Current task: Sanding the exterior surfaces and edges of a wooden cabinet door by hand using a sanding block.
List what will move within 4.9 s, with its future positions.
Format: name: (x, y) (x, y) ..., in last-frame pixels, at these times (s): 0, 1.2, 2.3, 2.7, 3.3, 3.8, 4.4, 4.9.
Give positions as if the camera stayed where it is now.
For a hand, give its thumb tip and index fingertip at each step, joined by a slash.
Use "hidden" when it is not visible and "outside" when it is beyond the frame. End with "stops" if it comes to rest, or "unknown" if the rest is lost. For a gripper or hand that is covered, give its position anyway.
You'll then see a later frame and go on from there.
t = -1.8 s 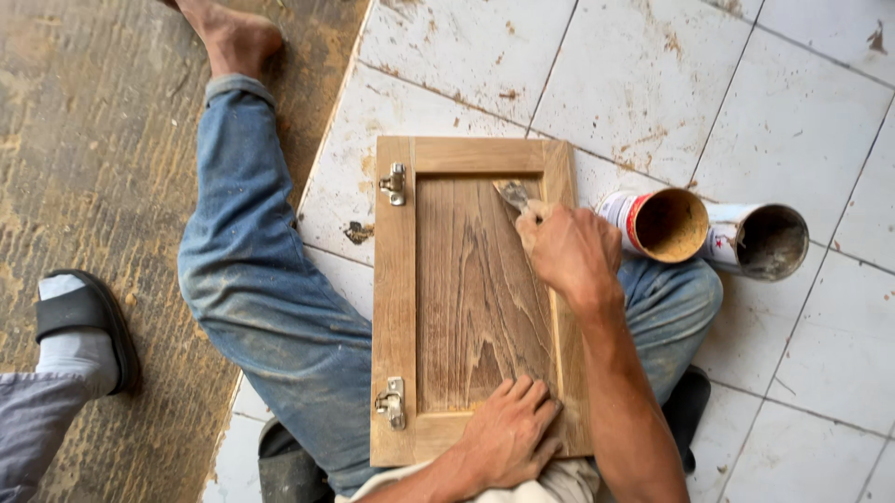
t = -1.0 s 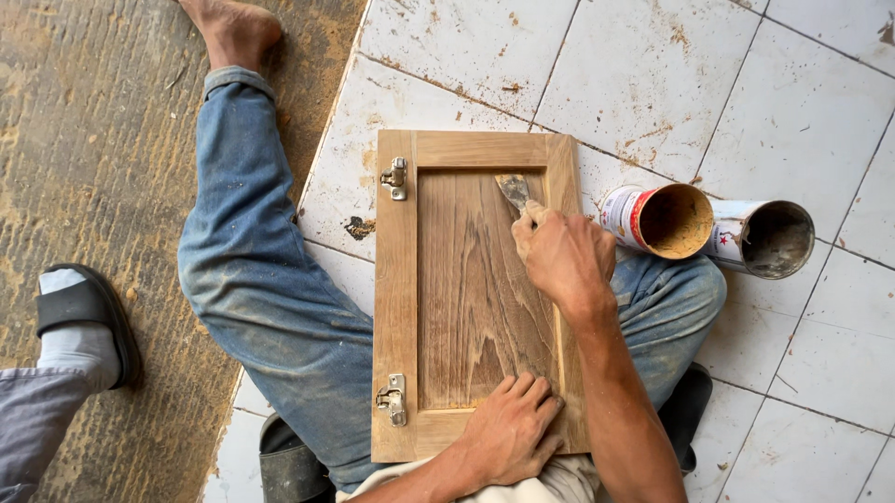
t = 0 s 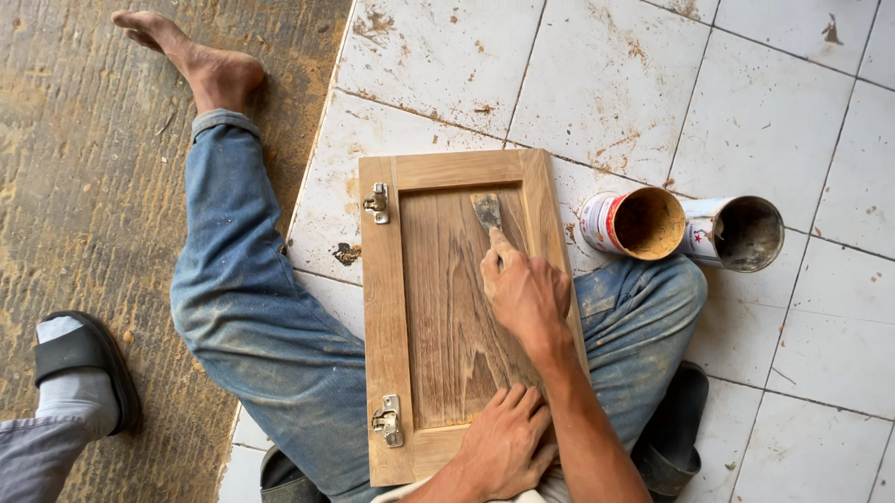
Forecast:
putty knife with pale handle: (496, 235) (486, 234) (475, 231) (464, 231) (456, 236) (452, 238) (442, 235) (436, 238)
left hand: (559, 449)/(546, 434) (562, 449)/(547, 435) (560, 448)/(549, 432) (555, 449)/(546, 432) (549, 457)/(545, 437) (538, 463)/(541, 442) (544, 464)/(543, 443) (546, 468)/(539, 456)
right hand: (493, 263)/(493, 244) (484, 260)/(488, 236) (471, 256)/(473, 233) (459, 255)/(463, 234) (454, 262)/(457, 239) (449, 266)/(453, 243) (437, 260)/(442, 238) (431, 266)/(439, 238)

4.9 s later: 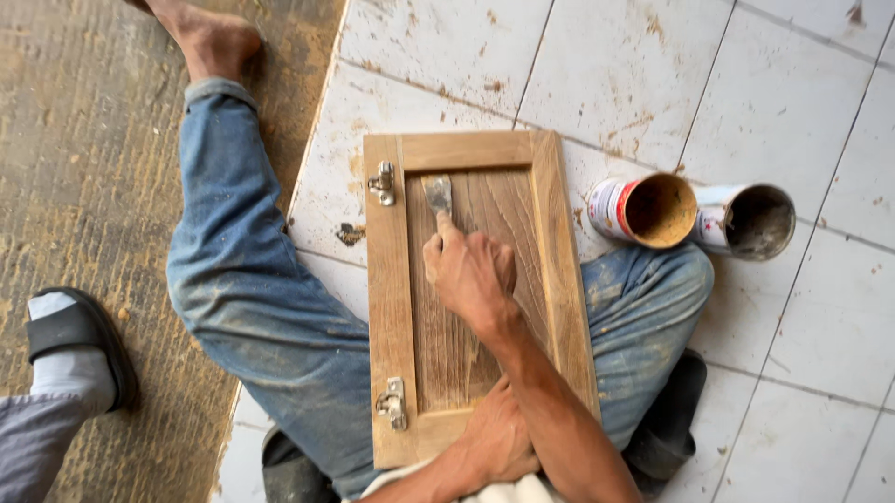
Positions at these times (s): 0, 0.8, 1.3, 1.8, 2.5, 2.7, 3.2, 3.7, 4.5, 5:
putty knife with pale handle: (443, 219) (431, 218) (426, 221) (520, 272) (583, 247) (551, 222) (475, 161) (459, 160) (470, 152) (485, 149)
left hand: (549, 451)/(542, 439) (552, 447)/(538, 440) (551, 449)/(535, 446) (555, 440)/(549, 401) (591, 431)/(561, 361) (582, 434)/(560, 368) stops
right hand: (438, 247)/(446, 220) (426, 243)/(434, 219) (424, 247)/(430, 215) (545, 304)/(534, 277) (574, 263)/(604, 253) (544, 219)/(575, 235) (469, 158)/(498, 169) (450, 158)/(483, 172) (463, 149)/(492, 155) (476, 145)/(506, 155)

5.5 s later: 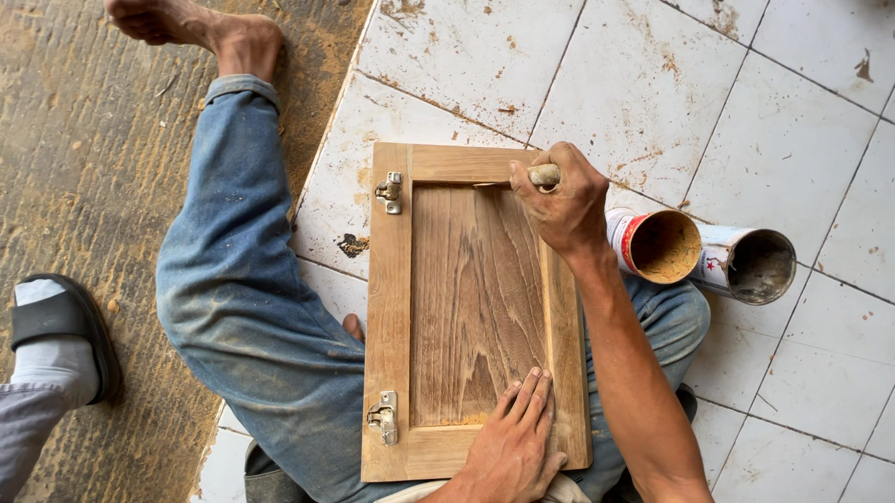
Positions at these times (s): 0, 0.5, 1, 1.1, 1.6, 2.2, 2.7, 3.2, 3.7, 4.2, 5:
putty knife with pale handle: (522, 179) (518, 184) (545, 188) (557, 187) (555, 186) (551, 196) (561, 187) (563, 191) (561, 189) (555, 192) (546, 190)
right hand: (518, 171)/(543, 183) (508, 186)/(532, 189) (540, 184)/(565, 194) (551, 184)/(577, 193) (549, 184)/(572, 191) (542, 197)/(566, 202) (560, 186)/(581, 193) (562, 190)/(582, 198) (563, 186)/(585, 197) (555, 191)/(575, 199) (535, 190)/(561, 194)

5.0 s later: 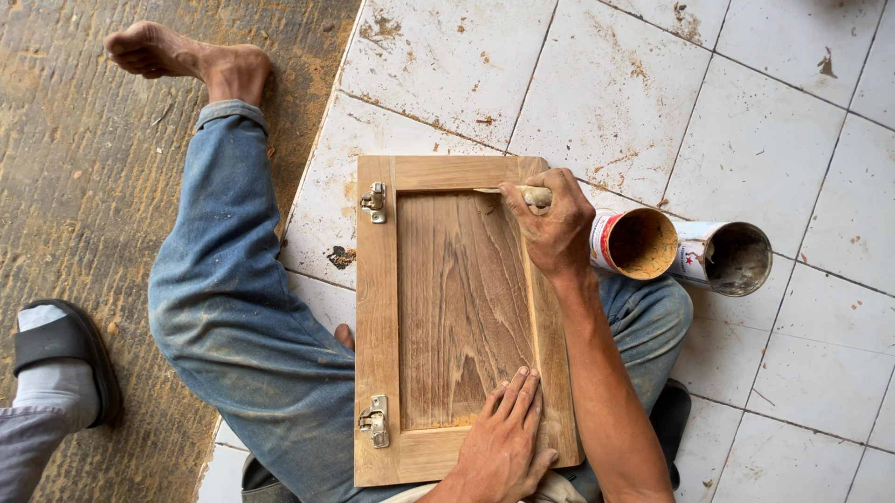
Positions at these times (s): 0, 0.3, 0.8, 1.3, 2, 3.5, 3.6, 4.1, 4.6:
putty knife with pale handle: (517, 193) (513, 199) (503, 196) (492, 201) (473, 199) (484, 237) (483, 234) stops
right hand: (507, 193)/(531, 196) (508, 194)/(530, 205) (499, 191)/(513, 197) (478, 206)/(500, 200) (464, 202)/(485, 208) (477, 249)/(493, 248) (478, 242)/(492, 242) stops

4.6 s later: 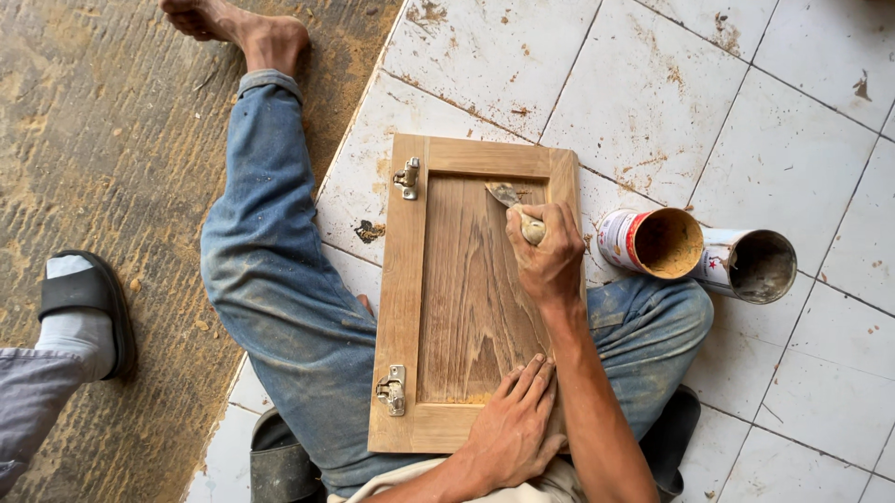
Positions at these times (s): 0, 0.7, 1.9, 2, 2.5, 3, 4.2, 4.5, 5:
putty knife with pale handle: (520, 212) (522, 214) (475, 165) (475, 166) (474, 172) (462, 170) (464, 165) (463, 168) (456, 174)
right hand: (514, 222)/(528, 223) (519, 227)/(533, 230) (465, 171)/(486, 186) (467, 168)/(488, 188) (462, 169)/(487, 188) (454, 171)/(468, 171) (455, 166)/(470, 174) (452, 171)/(465, 171) (445, 179)/(458, 186)

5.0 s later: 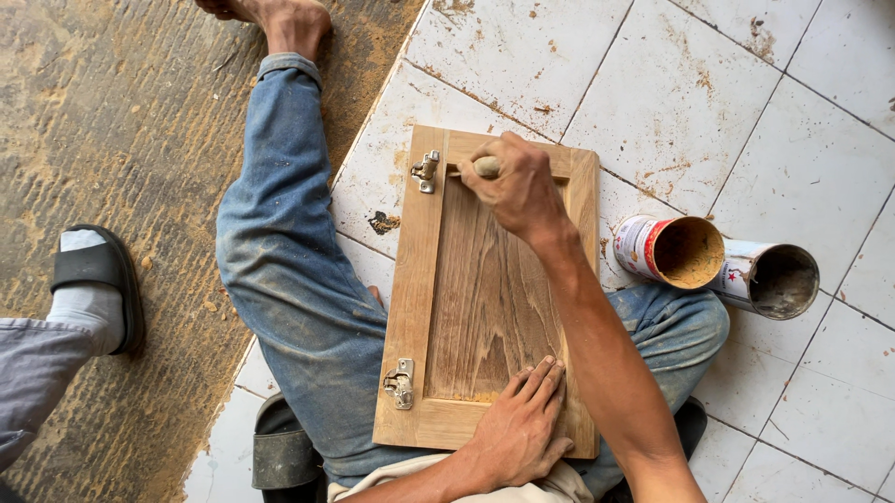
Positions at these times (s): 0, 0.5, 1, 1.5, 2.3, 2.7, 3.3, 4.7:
putty knife with pale handle: (475, 169) (462, 172) (469, 173) (487, 173) (564, 221) (636, 304) (701, 322) (751, 345)
left hand: (572, 453)/(566, 390) (572, 451)/(567, 388) (573, 452)/(567, 387) (573, 452)/(566, 387) (568, 454)/(567, 390) (495, 230)/(460, 196) (548, 230)/(555, 206) (528, 464)/(550, 407)
right hand: (464, 174)/(477, 182) (447, 178)/(463, 181) (457, 182)/(469, 178) (479, 179)/(491, 175) (563, 234)/(568, 219) (676, 340)/(662, 319) (733, 371)/(702, 343) (756, 391)/(756, 360)

